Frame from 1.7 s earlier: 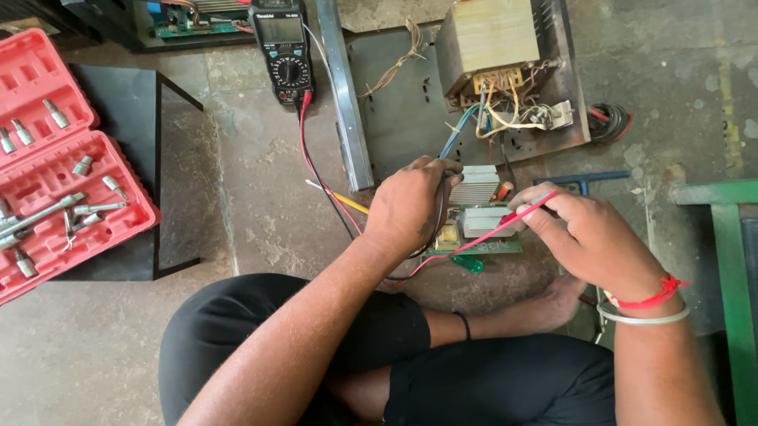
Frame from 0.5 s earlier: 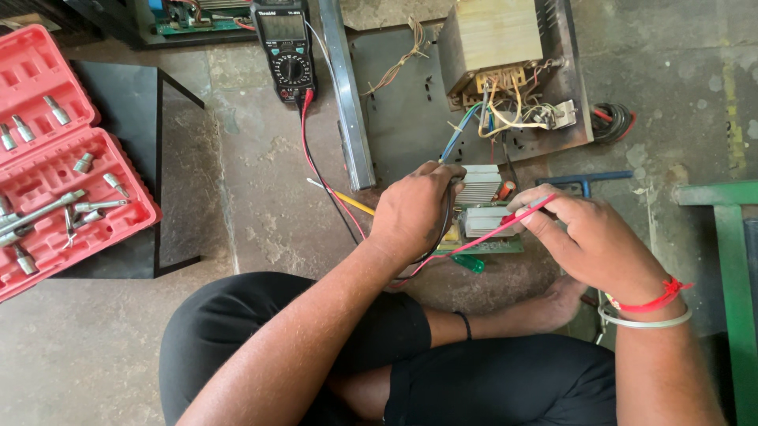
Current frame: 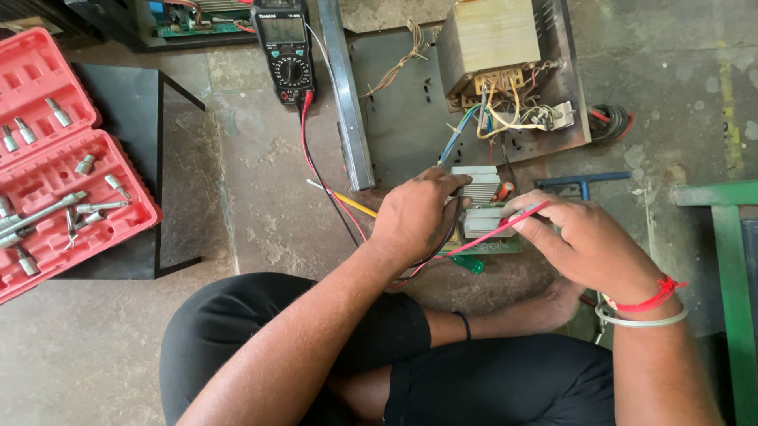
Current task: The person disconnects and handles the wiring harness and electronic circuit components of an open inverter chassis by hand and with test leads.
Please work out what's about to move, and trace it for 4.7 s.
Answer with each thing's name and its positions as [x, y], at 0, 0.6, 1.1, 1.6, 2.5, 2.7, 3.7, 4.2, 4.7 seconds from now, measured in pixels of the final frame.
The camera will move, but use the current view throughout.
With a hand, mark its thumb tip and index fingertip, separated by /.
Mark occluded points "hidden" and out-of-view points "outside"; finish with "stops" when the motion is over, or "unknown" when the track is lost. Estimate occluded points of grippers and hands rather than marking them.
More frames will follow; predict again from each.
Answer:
red multimeter test probe: [519, 214] [521, 218] [528, 215] [510, 238] [489, 248] stops
black multimeter test probe: [458, 189] [464, 192] [466, 190] [468, 190] stops
left hand: [463, 198]/[465, 181] [471, 211]/[471, 177] [470, 211]/[472, 175] [474, 215]/[474, 175] [512, 260]/[466, 171] [512, 261]/[467, 170] [510, 265]/[466, 173] [513, 264]/[470, 173] [509, 260]/[468, 170]
right hand: [521, 222]/[512, 215] [516, 231]/[511, 219] [523, 225]/[512, 213] [509, 244]/[498, 223] [517, 249]/[489, 227] [511, 234]/[501, 211] [472, 361]/[463, 314] [467, 374]/[461, 325] [478, 376]/[472, 329]

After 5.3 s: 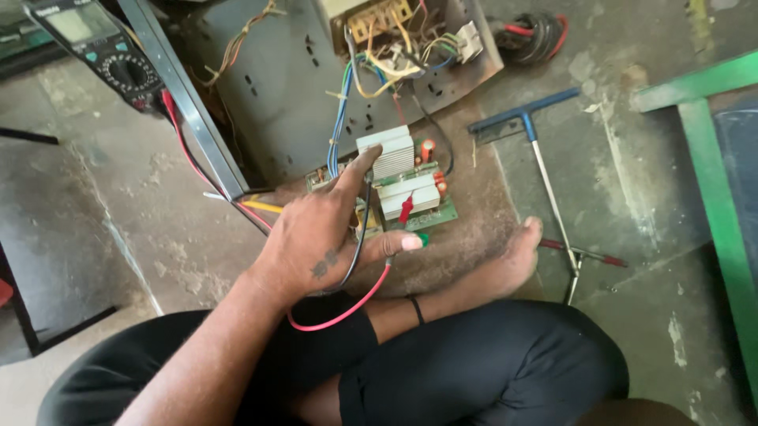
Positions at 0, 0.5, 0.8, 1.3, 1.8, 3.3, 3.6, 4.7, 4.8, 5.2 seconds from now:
red multimeter test probe: [400, 227] [381, 224] [389, 229] [384, 182] [374, 197] [321, 212] [318, 215] [329, 216] stops
black multimeter test probe: [368, 173] [358, 164] [329, 153] hidden hidden hidden hidden hidden hidden hidden
left hand: [417, 246]/[369, 140] [363, 186]/[361, 143] [328, 167]/[327, 149] [311, 225]/[307, 228] [307, 219]/[309, 220] [297, 222]/[300, 222] [297, 222]/[299, 220] [307, 223]/[303, 221] stops
right hand: [468, 347]/[459, 301] [397, 257]/[386, 209] [394, 239]/[384, 219] [380, 195]/[367, 176] [366, 207]/[359, 190] [331, 228]/[321, 208] [327, 230]/[311, 212] [332, 228]/[322, 207] stops

